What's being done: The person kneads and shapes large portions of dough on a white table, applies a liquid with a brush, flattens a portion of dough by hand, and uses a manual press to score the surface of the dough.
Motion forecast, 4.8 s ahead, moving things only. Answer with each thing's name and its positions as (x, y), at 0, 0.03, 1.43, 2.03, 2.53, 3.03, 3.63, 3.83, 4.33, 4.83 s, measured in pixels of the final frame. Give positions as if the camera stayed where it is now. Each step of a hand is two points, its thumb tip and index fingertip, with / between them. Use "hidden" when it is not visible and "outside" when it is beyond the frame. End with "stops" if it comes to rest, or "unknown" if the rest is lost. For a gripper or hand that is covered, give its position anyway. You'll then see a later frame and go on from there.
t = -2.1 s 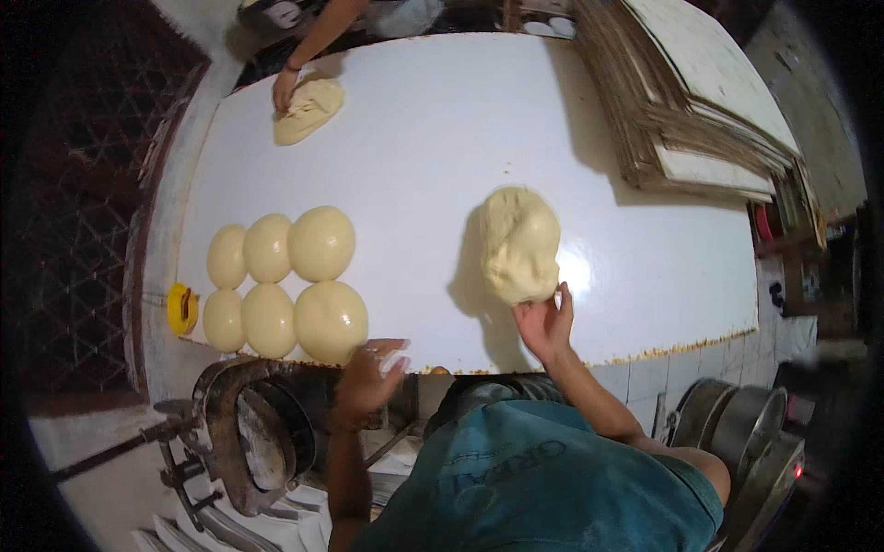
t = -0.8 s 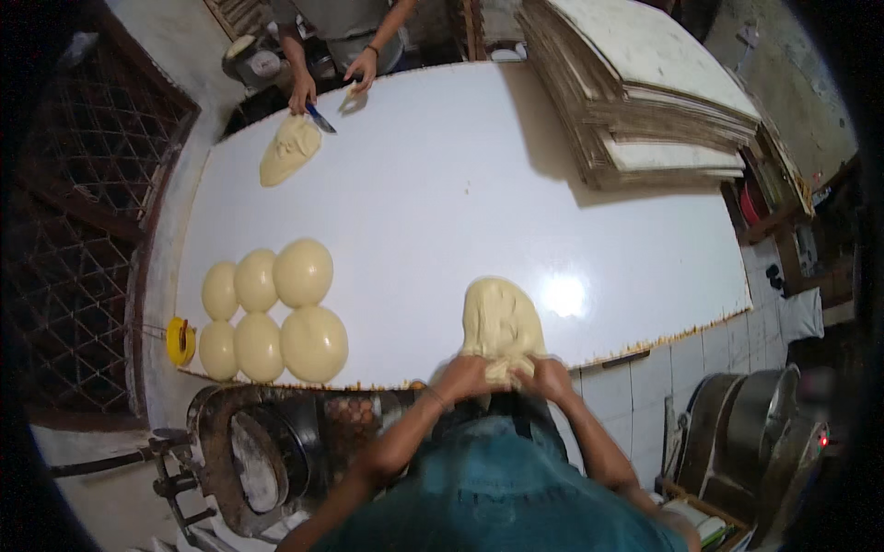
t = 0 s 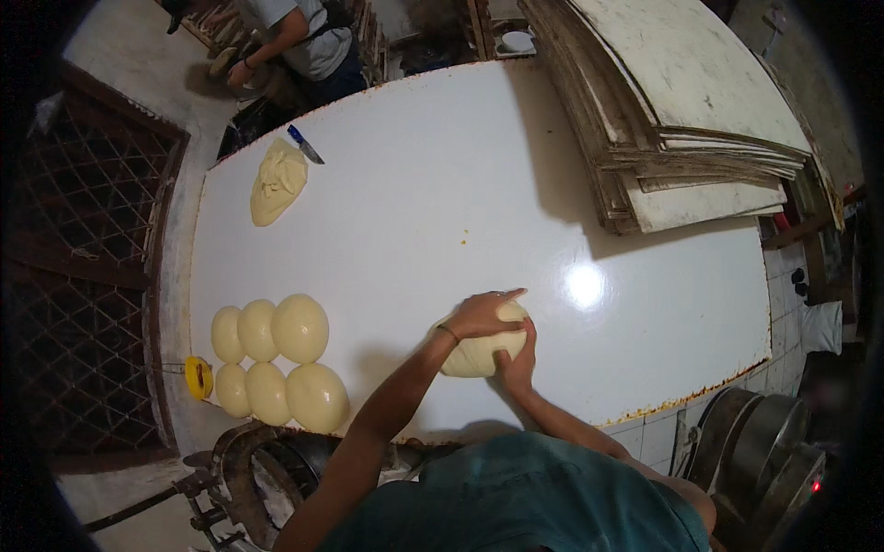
large pale yellow dough portion: (481, 345) (478, 343) (497, 307) (505, 396) (513, 327) (518, 307) (510, 348) (508, 311) (515, 306) (525, 347)
left hand: (517, 313)/(515, 290) (507, 302)/(505, 290) (517, 271)/(512, 268) (494, 431)/(483, 410) (561, 303)/(555, 263) (515, 341)/(504, 292) (513, 310)/(484, 279) (464, 255)/(450, 246) (463, 317)/(471, 312) (529, 302)/(520, 311)
right hand: (499, 348)/(523, 318) (495, 332)/(514, 306) (515, 290)/(533, 270) (487, 456)/(526, 419) (534, 346)/(567, 321) (509, 337)/(521, 299) (525, 310)/(551, 285) (570, 277)/(577, 263) (521, 244)/(514, 231) (522, 317)/(524, 318)

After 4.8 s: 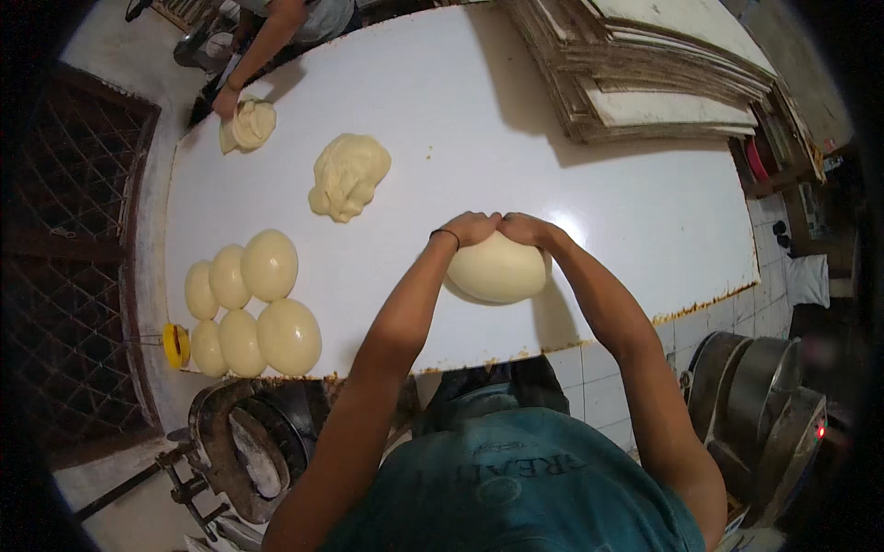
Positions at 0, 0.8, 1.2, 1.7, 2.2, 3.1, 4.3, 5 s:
large pale yellow dough portion: (497, 265) (487, 238) (481, 242) (498, 292) (483, 253) (498, 279) (486, 268) (351, 336)
left hand: (497, 218)/(490, 233) (442, 255)/(452, 239) (470, 186)/(468, 203) (450, 239)/(434, 230) (444, 284)/(443, 270) (431, 302)/(442, 273) (429, 283)/(436, 254) (358, 322)/(332, 310)
right hand: (492, 233)/(494, 239) (504, 190)/(485, 181) (471, 195)/(477, 210) (513, 220)/(510, 210) (471, 193)/(457, 201) (543, 244)/(519, 237) (516, 228)/(485, 225) (415, 225)/(410, 229)

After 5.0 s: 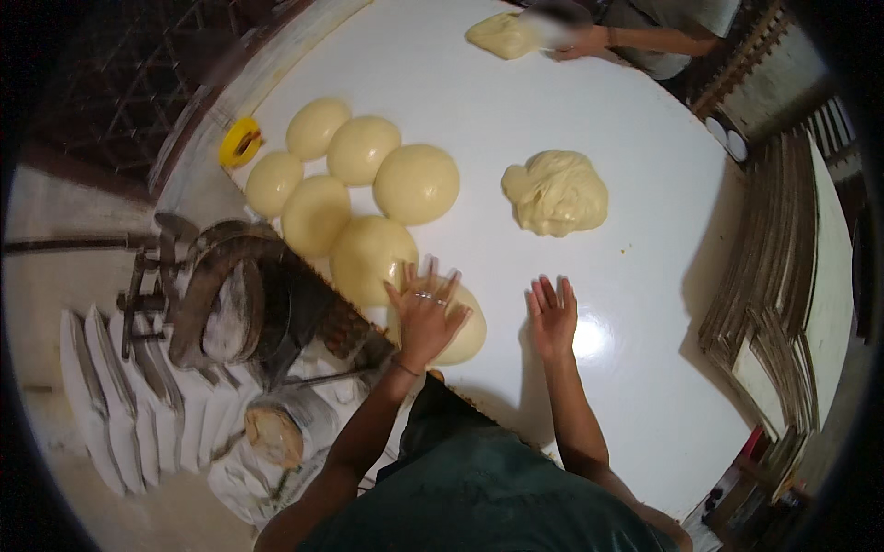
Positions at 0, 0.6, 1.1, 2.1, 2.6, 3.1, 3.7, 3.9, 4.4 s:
large pale yellow dough portion: (557, 192) (663, 181) (610, 330) (572, 427) (611, 361) (662, 396) (629, 374) (624, 373) (693, 375)
left hand: (461, 315)/(447, 282) (477, 317)/(479, 286) (536, 391)/(582, 359) (527, 464)/(542, 436) (654, 350)/(657, 333) (637, 423)/(630, 393) (672, 333)/(678, 295) (661, 376)/(673, 350) (697, 385)/(685, 357)
right hand: (570, 286)/(557, 278) (654, 221)/(680, 191) (539, 404)/(575, 377) (542, 488)/(557, 452) (602, 380)/(640, 380) (625, 426)/(647, 412) (676, 377)/(696, 382) (634, 399)/(652, 401) (681, 392)/(693, 376)

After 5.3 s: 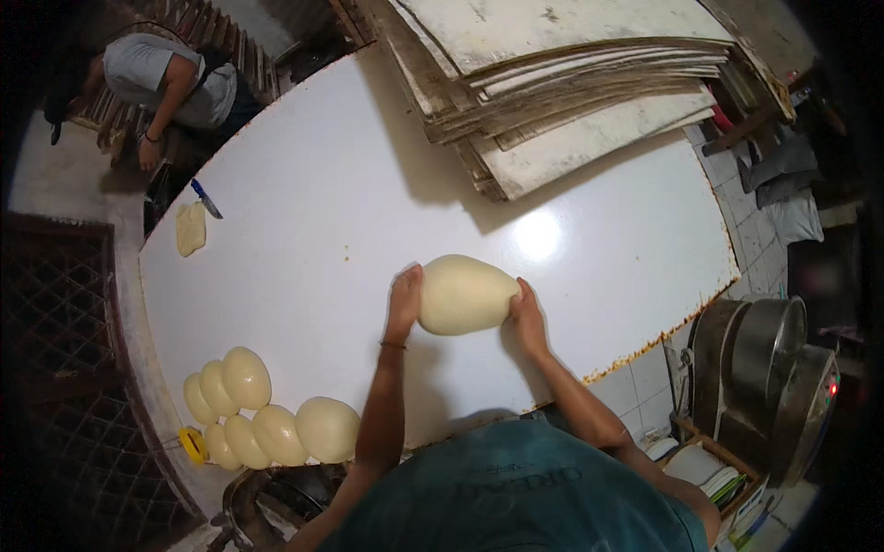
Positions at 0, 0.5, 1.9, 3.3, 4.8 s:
large pale yellow dough portion: (466, 294) (467, 309) (467, 299) (449, 314) (488, 375)
left hand: (410, 260)/(417, 259) (398, 322)/(395, 309) (419, 328)/(398, 303) (364, 306)/(390, 282) (451, 341)/(462, 330)
right hand: (510, 287)/(517, 272) (465, 245)/(462, 231) (470, 232)/(462, 229) (434, 250)/(425, 268) (470, 331)/(461, 338)

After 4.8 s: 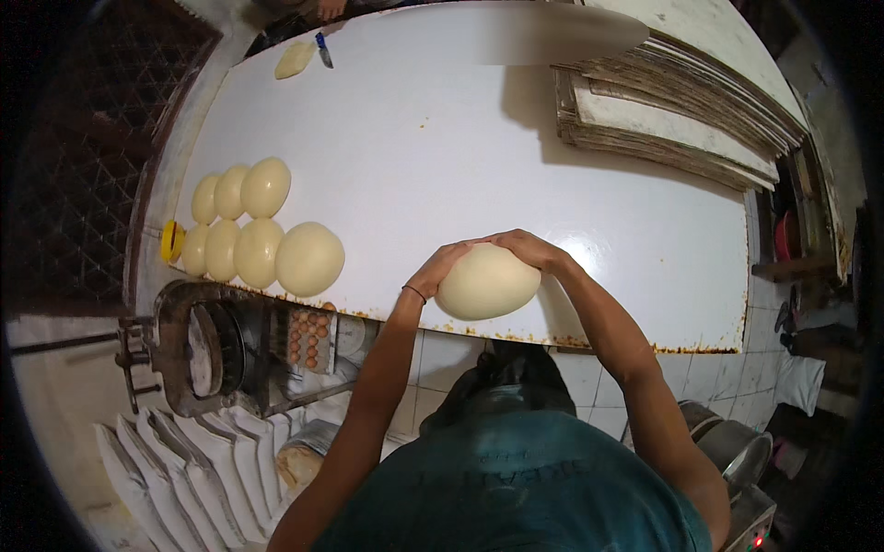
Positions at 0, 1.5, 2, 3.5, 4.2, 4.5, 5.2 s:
large pale yellow dough portion: (486, 282) (304, 192) (311, 179) stops
orange-handled pastry brush: (174, 239) (174, 239) (174, 239) (242, 190) (308, 140) (260, 229) (359, 151)
left hand: (471, 235)/(483, 238) (131, 321)/(121, 318) (141, 303)/(130, 299) (135, 309)/(132, 308) (131, 312)/(128, 317) stops
right hand: (493, 233)/(480, 241) (309, 217)/(308, 181) (195, 201)/(204, 187) (235, 133)/(238, 152) (302, 94)/(308, 109) (261, 214)/(269, 213) (386, 106)/(377, 127)

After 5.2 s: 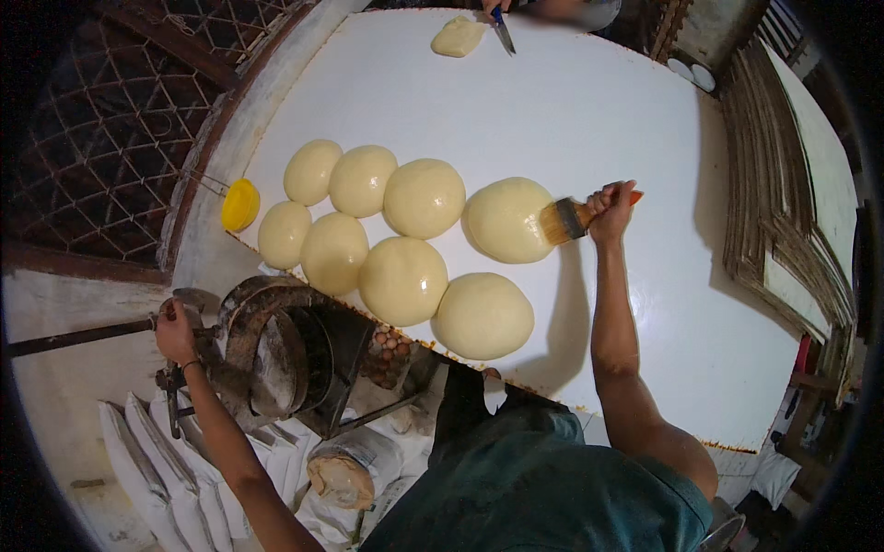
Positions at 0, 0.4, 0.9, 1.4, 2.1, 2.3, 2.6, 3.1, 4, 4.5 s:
orange-handled pastry brush: (580, 215) (505, 270) (445, 217) (255, 182) (387, 231) (486, 281) (412, 356) (425, 354) (575, 288) (468, 318)
left hand: (177, 296)/(172, 305) (177, 304)/(173, 302) (191, 315)/(187, 309) (200, 315)/(186, 305) (184, 306)/(177, 304) (179, 295)/(174, 292) stops
right hand: (625, 182)/(607, 198) (523, 254)/(523, 255) (422, 218)/(437, 220) (241, 158)/(250, 170) (415, 147)/(404, 188) (487, 208)/(492, 235) (381, 346)/(394, 341) (401, 350)/(410, 352) (585, 249)/(576, 268) (469, 290)/(470, 302)

